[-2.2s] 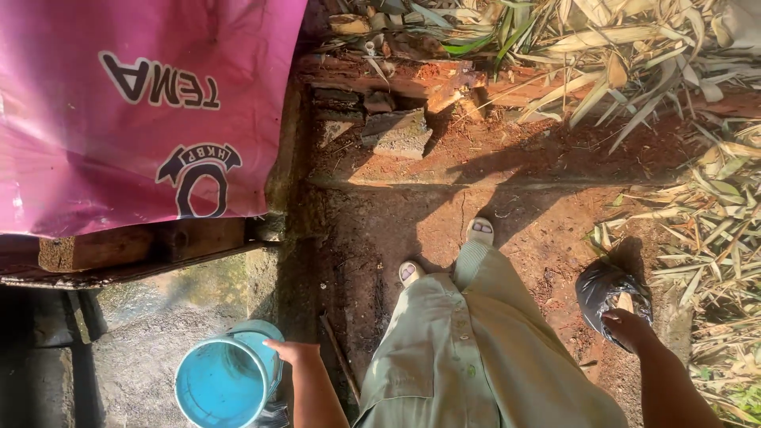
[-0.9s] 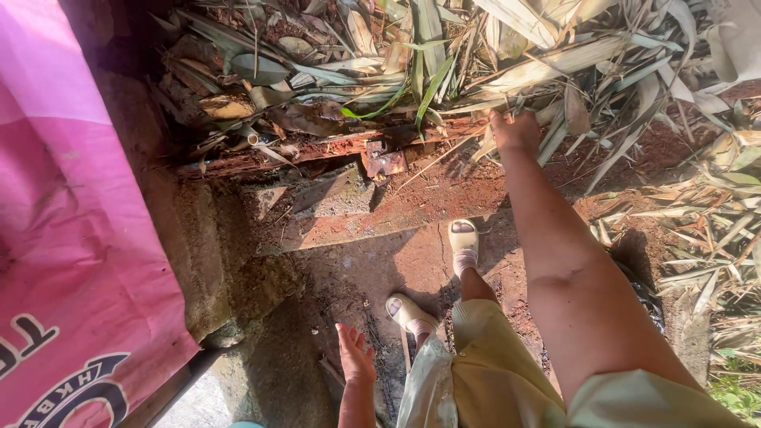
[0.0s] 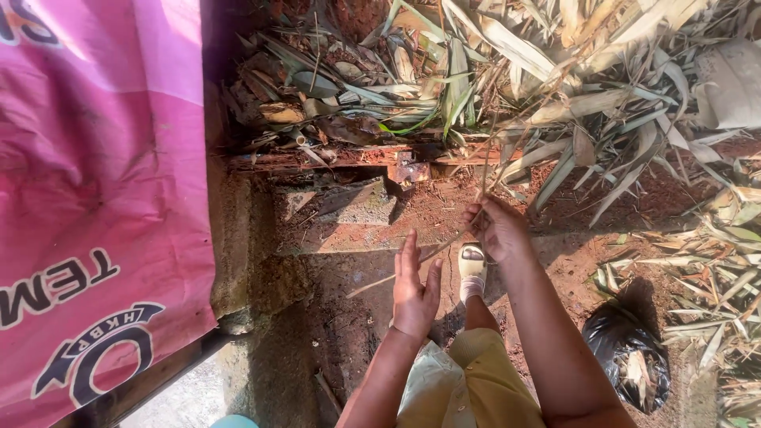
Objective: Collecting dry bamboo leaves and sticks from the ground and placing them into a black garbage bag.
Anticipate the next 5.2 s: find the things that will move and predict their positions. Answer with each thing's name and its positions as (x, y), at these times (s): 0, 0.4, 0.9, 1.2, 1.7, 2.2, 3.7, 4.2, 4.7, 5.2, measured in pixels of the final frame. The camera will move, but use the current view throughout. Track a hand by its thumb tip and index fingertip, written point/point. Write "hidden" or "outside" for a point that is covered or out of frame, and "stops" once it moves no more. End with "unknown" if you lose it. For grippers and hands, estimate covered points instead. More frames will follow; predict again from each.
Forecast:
bundle of thin bamboo sticks: (478, 214) (438, 225) (344, 318) (328, 285) (346, 293) (316, 309) (310, 320) (311, 316) (272, 374) (311, 268)
left hand: (437, 260)/(413, 232) (380, 322)/(332, 305) (350, 329)/(375, 267) (323, 280)/(329, 276) (317, 299)/(324, 297) (330, 302)/(334, 291) (304, 366)/(269, 332) (273, 348)/(292, 316) (243, 376)/(253, 355) (318, 272)/(324, 268)
right hand: (485, 197)/(483, 196) (450, 204)/(444, 206) (352, 299)/(352, 300) (401, 301)/(390, 307) (458, 236)/(453, 224) (449, 263)/(437, 252) (370, 345)/(363, 336) (371, 342)/(369, 334) (323, 383)/(319, 364) (357, 296)/(357, 288)

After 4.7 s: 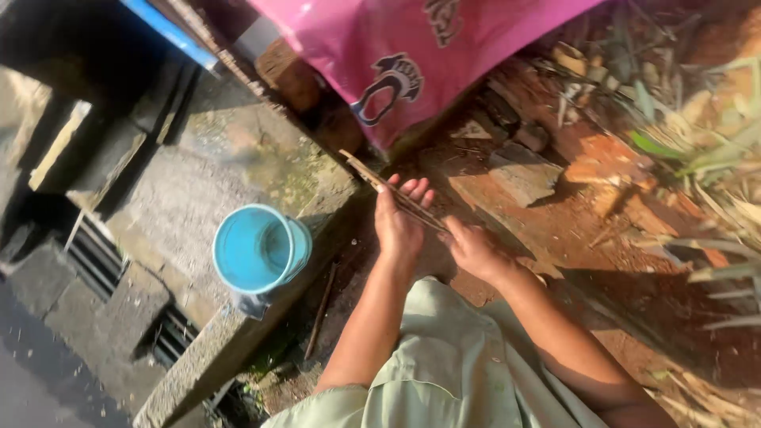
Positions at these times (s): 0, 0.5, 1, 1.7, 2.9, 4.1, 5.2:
bundle of thin bamboo sticks: (407, 203) (506, 144) (523, 145) (502, 147) (493, 149) (500, 138) (521, 133)
left hand: (382, 187)/(396, 177) (510, 151)/(514, 152) (523, 139)/(524, 141) (500, 135)/(500, 136) (494, 133)/(495, 136) (502, 122)/(503, 125) (523, 120)/(523, 123)
right hand: (450, 239)/(450, 223) (527, 193)/(524, 188) (640, 206)/(639, 197) (720, 226)/(718, 227) (713, 190)/(712, 211) (759, 109)/outside outside

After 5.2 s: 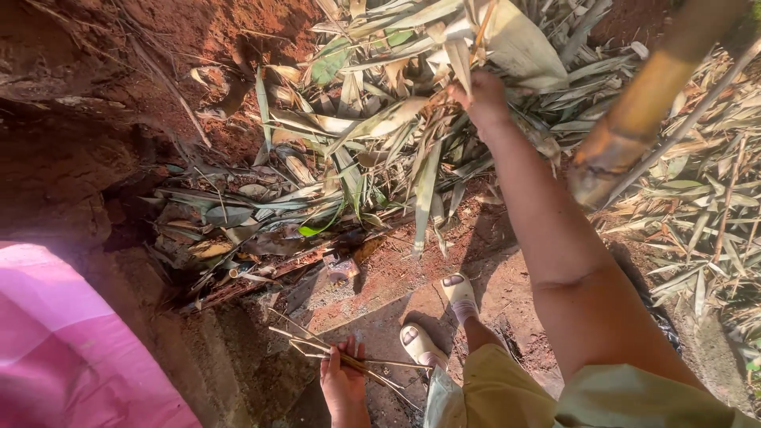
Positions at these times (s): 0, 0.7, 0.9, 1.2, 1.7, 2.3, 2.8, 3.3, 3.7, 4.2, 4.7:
bundle of thin bamboo sticks: (341, 358) (352, 271) (349, 271) (358, 281) (370, 287) (379, 280) (383, 272) (414, 224) (400, 211) (390, 221) (384, 220)
bunch of dry bamboo leaves: (458, 65) (458, 65) (458, 65) (458, 65) (458, 65) (433, 101) (435, 68) (443, 63) (424, 99) (423, 83) (396, 54)
left hand: (330, 350)/(333, 348) (350, 270)/(350, 261) (350, 269)/(347, 262) (356, 277)/(357, 278) (370, 283)/(368, 280) (379, 276)/(378, 271) (384, 267)/(382, 264) (403, 212)/(403, 211) (382, 196)/(383, 194) (381, 209)/(379, 207) (378, 212)/(377, 209)
right hand: (454, 90)/(456, 85) (395, 209)/(387, 201) (380, 279)/(369, 269) (382, 272)/(378, 265) (411, 161)/(391, 106) (412, 140)/(384, 130) (413, 89)/(411, 75) (467, 58)/(551, 13) (390, 173)/(392, 114) (420, 126)/(415, 89) (418, 92)/(421, 74)

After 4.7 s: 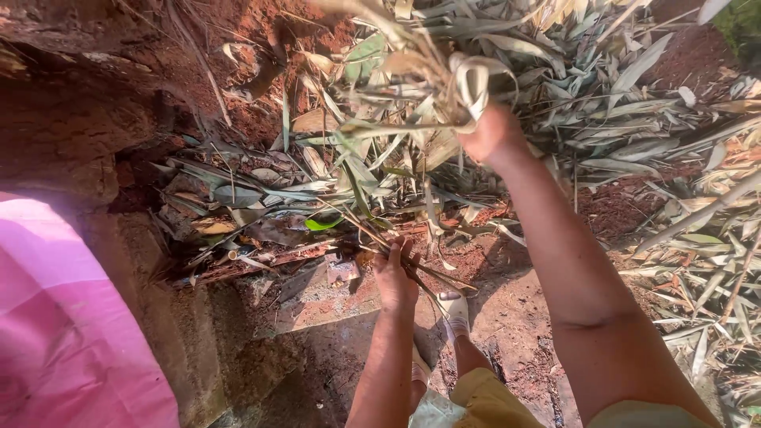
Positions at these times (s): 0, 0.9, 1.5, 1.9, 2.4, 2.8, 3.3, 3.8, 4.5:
bundle of thin bamboo sticks: (397, 253) (427, 315) (566, 388) outside outside outside outside outside (654, 420)
bunch of dry bamboo leaves: (440, 86) (414, 172) (619, 266) outside outside outside outside outside (702, 407)
left hand: (393, 245)/(392, 240) (316, 325)/(384, 245) outside outside outside outside outside outside (620, 405)/(603, 381)
right hand: (457, 130)/(463, 111) (392, 275)/(431, 265) (577, 357)/(603, 310) outside outside outside outside outside (674, 408)/(694, 404)

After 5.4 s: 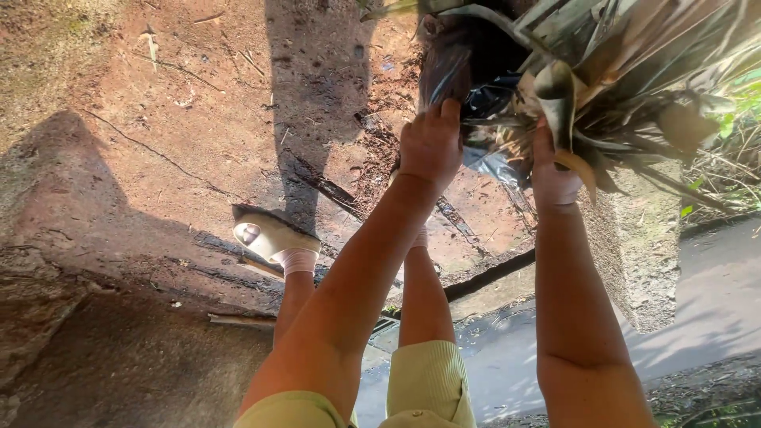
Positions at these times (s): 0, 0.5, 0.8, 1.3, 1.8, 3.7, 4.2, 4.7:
black garbage bag: (476, 101) (476, 99) (513, 106) (496, 110) (503, 111) (495, 103) (500, 87) (481, 107)
bunch of dry bamboo leaves: (583, 107) (561, 136) (499, 182) (470, 186) (487, 183) (499, 146) (521, 137) (509, 131)
left hand: (451, 128)/(452, 115) (440, 163)/(440, 137) (477, 138)/(476, 132) (444, 167)/(444, 174) (487, 188)/(471, 173) (485, 188)/(474, 171) (485, 166)/(486, 156) (458, 194)/(451, 194)
right hand: (542, 127)/(545, 135) (563, 160)/(534, 139) (538, 172)/(537, 136) (468, 192)/(460, 172) (498, 175)/(512, 172) (485, 111)/(486, 109) (504, 156)/(507, 140) (481, 138)/(482, 138)

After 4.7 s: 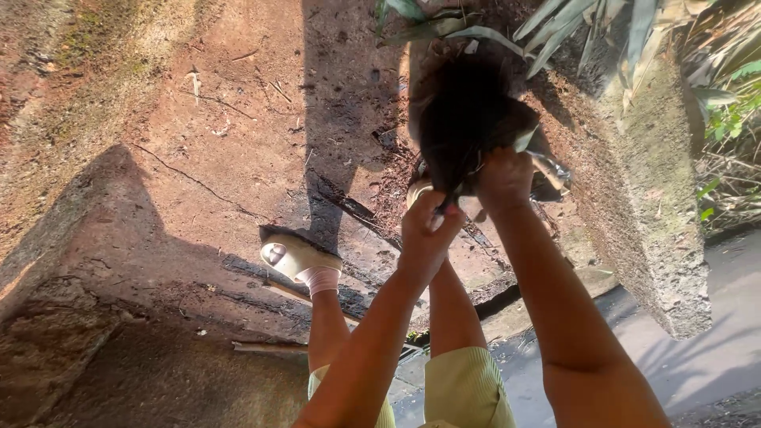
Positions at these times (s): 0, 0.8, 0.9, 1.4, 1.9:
black garbage bag: (478, 133) (324, 177) (327, 173) (334, 166) (354, 151)
bunch of dry bamboo leaves: (511, 155) (324, 204) (320, 203) (312, 193) (248, 213)
left hand: (461, 213)/(455, 213) (287, 240)/(247, 252) (315, 253)/(284, 264) (357, 205)/(358, 208) (357, 208)/(359, 205)
right hand: (485, 162)/(486, 162) (356, 179)/(336, 153) (362, 178)/(346, 157) (338, 208)/(330, 205) (251, 219)/(269, 188)

